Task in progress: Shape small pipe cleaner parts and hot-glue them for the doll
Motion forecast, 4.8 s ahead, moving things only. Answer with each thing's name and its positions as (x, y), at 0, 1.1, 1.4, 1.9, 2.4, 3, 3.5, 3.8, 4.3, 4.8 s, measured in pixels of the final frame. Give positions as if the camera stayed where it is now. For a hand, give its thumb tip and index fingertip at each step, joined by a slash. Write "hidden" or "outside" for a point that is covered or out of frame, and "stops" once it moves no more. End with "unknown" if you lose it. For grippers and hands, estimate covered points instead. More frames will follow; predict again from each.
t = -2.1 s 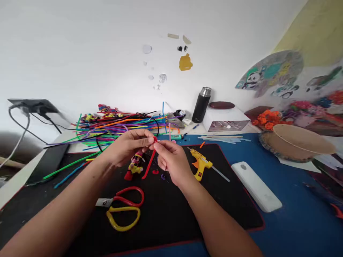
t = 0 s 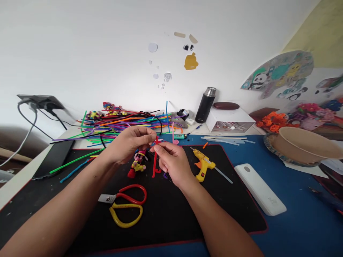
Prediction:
red pipe cleaner: (155, 156) (160, 160) (159, 160) (159, 159) (159, 160) (158, 161) (158, 168) (157, 160) (159, 160) (159, 155)
left hand: (160, 137)/(154, 141) (161, 139)/(158, 143) (159, 141)/(161, 142) (156, 139)/(158, 140) (156, 139)/(159, 140) (156, 141)/(154, 145) (155, 148)/(150, 154) (153, 140)/(148, 145) (154, 140)/(147, 145) (150, 136)/(144, 140)
right hand: (154, 145)/(152, 151) (161, 139)/(157, 149) (159, 140)/(156, 150) (160, 141)/(155, 149) (160, 139)/(157, 150) (158, 142)/(155, 151) (151, 147)/(151, 158) (153, 145)/(151, 155) (152, 146)/(155, 158) (154, 144)/(157, 157)

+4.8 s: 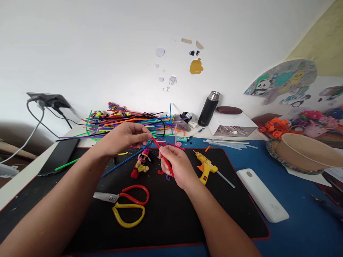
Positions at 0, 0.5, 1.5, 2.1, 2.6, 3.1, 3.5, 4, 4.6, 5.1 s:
red pipe cleaner: (163, 156) (160, 154) (110, 132) hidden hidden hidden hidden hidden (150, 136) hidden
scissors with red and yellow handles: (124, 203) (124, 203) (124, 203) (122, 202) (121, 216) (133, 192) (137, 197) (146, 187) (162, 163) (163, 162)
left hand: (155, 137)/(148, 141) (153, 140)/(148, 142) (110, 129)/(111, 136) (110, 130)/(114, 139) (106, 130)/(114, 135) (108, 131)/(115, 136) (117, 134)/(120, 140) (124, 130)/(124, 137) (150, 130)/(146, 139) (152, 134)/(147, 143)
right hand: (159, 146)/(161, 159) (158, 148)/(159, 159) (123, 186)/(128, 187) (134, 208)/(130, 199) (121, 245)/(124, 214) (123, 207)/(138, 182) (139, 189)/(135, 190) (149, 175)/(138, 178) (152, 152)/(154, 157) (151, 150)/(155, 157)

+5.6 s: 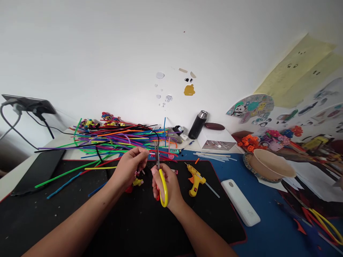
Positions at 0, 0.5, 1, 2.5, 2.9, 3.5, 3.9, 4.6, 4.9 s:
left hand: (152, 150)/(145, 159) (140, 140)/(140, 146) (154, 154)/(146, 158) (154, 155)/(146, 163) (154, 156)/(145, 161) (153, 151)/(148, 161) (158, 157)/(151, 160) stops
right hand: (149, 169)/(153, 174) (152, 168)/(155, 174) (148, 171)/(153, 177) (151, 174)/(149, 175) (152, 176)/(149, 175) (157, 171)/(154, 176) (149, 176)/(150, 178) (153, 178)/(148, 177) (153, 179)/(148, 177)

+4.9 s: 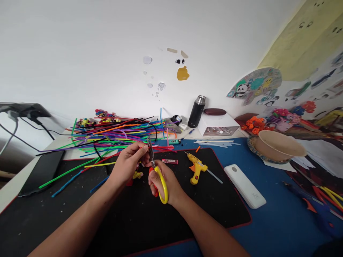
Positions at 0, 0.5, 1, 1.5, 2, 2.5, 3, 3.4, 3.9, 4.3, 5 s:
left hand: (151, 146)/(148, 153) (151, 146)/(147, 154) (151, 147)/(148, 154) (151, 147)/(147, 155) (152, 148)/(147, 156) (153, 149)/(149, 157) (154, 150)/(151, 157) (155, 150)/(151, 157) (138, 137)/(141, 141) (148, 149)/(144, 152) (153, 152)/(144, 157)
right hand: (149, 171)/(146, 169) (150, 171)/(147, 169) (148, 172)/(147, 170) (151, 174)/(144, 171) (151, 177)/(144, 171) (152, 169)/(147, 173) (150, 167)/(149, 173) (150, 166)/(150, 174) stops

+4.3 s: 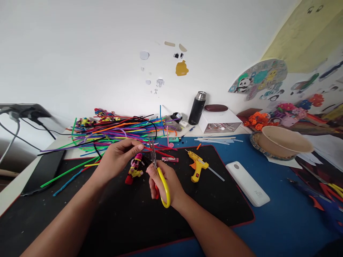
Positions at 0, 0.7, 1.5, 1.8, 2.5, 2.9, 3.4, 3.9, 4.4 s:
red pipe cleaner: (144, 146) (146, 148) hidden hidden (145, 141) (149, 145) (155, 148) (155, 147) (157, 148)
scissors with red and yellow handles: (159, 175) (159, 174) (143, 198) (125, 207) stops
left hand: (146, 147)/(143, 151) (151, 150)/(143, 156) (110, 127)/(109, 135) (131, 131)/(127, 140) (146, 139)/(139, 145) (151, 139)/(147, 149) (153, 149)/(153, 147) (156, 146)/(152, 148) (159, 151)/(156, 151)
right hand: (144, 168)/(148, 174) (148, 165)/(150, 174) (128, 215)/(145, 201) (125, 217)/(129, 202) (150, 142)/(151, 148) (151, 144)/(152, 152) (157, 145)/(157, 156) (157, 145)/(156, 153) (160, 142)/(161, 152)

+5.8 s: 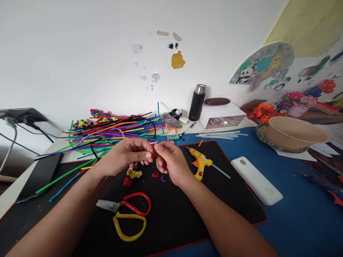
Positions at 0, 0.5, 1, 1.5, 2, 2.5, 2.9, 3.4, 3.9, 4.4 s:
red pipe cleaner: (154, 151) (154, 153) (155, 148) (151, 147) (149, 143) (149, 145) (148, 147) (148, 150) (153, 149) (149, 142)
left hand: (156, 154)/(151, 157) (155, 155)/(151, 158) (158, 153)/(151, 156) (151, 146)/(146, 150) (153, 146)/(150, 148) (145, 144)/(149, 146) (145, 146)/(149, 148) (146, 147)/(149, 150) (150, 151)/(152, 152) (157, 146)/(147, 147)
right hand: (154, 143)/(156, 153) (153, 144)/(156, 154) (155, 142)/(157, 152) (154, 143)/(156, 150) (153, 145)/(155, 149) (152, 144)/(153, 151) (150, 148)/(152, 152) (149, 151)/(155, 155) (151, 148)/(156, 153) (153, 144)/(155, 148)

